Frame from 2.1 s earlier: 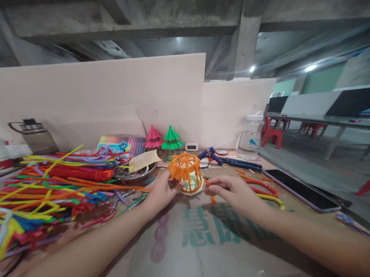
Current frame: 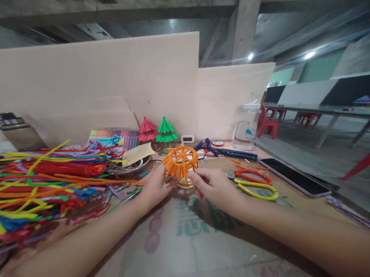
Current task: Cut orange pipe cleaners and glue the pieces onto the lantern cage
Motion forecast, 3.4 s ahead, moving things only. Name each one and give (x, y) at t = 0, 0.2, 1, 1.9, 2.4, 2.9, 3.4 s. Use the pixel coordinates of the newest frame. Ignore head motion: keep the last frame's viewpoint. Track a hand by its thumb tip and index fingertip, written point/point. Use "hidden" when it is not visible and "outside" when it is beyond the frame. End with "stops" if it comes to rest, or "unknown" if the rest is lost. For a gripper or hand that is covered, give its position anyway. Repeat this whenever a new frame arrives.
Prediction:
blue hot glue gun: (204, 145) (204, 145) (204, 145) (204, 145) (219, 143) (225, 173) (224, 174)
right hand: (189, 174)/(197, 190) (192, 175)/(189, 162) (193, 174)/(187, 154) (203, 150)/(204, 147) (212, 149)/(209, 148) (214, 177)/(217, 177) (214, 179)/(217, 170)

